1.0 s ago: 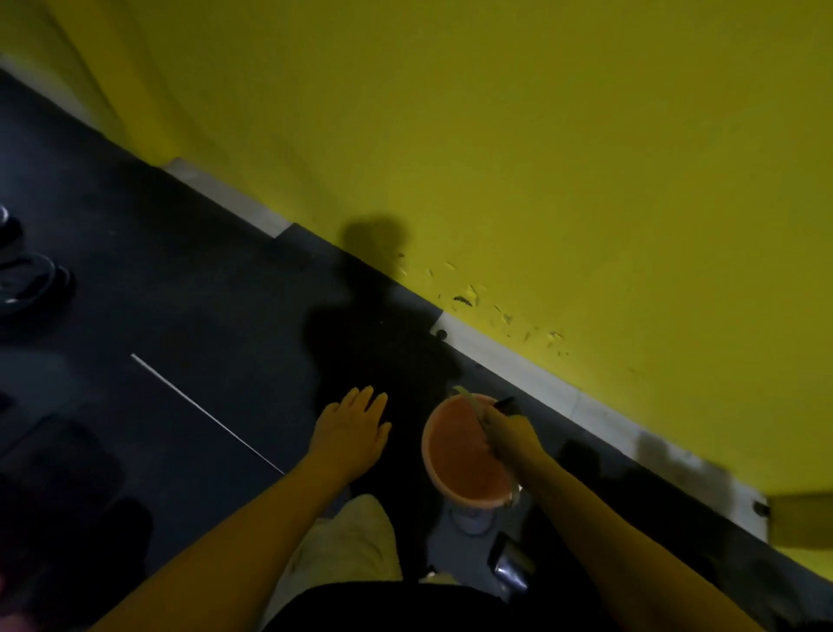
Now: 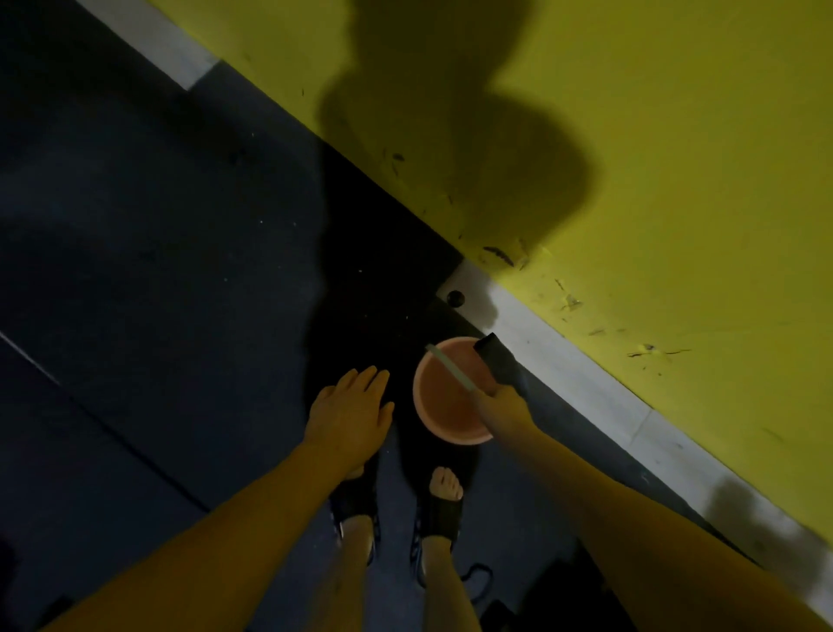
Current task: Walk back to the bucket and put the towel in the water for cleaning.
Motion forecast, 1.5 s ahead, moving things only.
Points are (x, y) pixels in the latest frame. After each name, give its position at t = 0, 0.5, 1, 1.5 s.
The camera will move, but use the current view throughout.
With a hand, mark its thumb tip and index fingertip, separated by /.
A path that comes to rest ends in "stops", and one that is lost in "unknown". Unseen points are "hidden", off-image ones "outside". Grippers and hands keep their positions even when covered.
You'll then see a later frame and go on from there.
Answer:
dark towel: (496, 357) (484, 350) (489, 361) (499, 376)
left hand: (390, 400)/(383, 366) (407, 389)/(399, 360) (412, 400)/(403, 372) (377, 431)/(355, 393)
right hand: (471, 388)/(478, 405) (464, 373)/(466, 378) (467, 393)/(466, 389) (444, 420)/(451, 410)

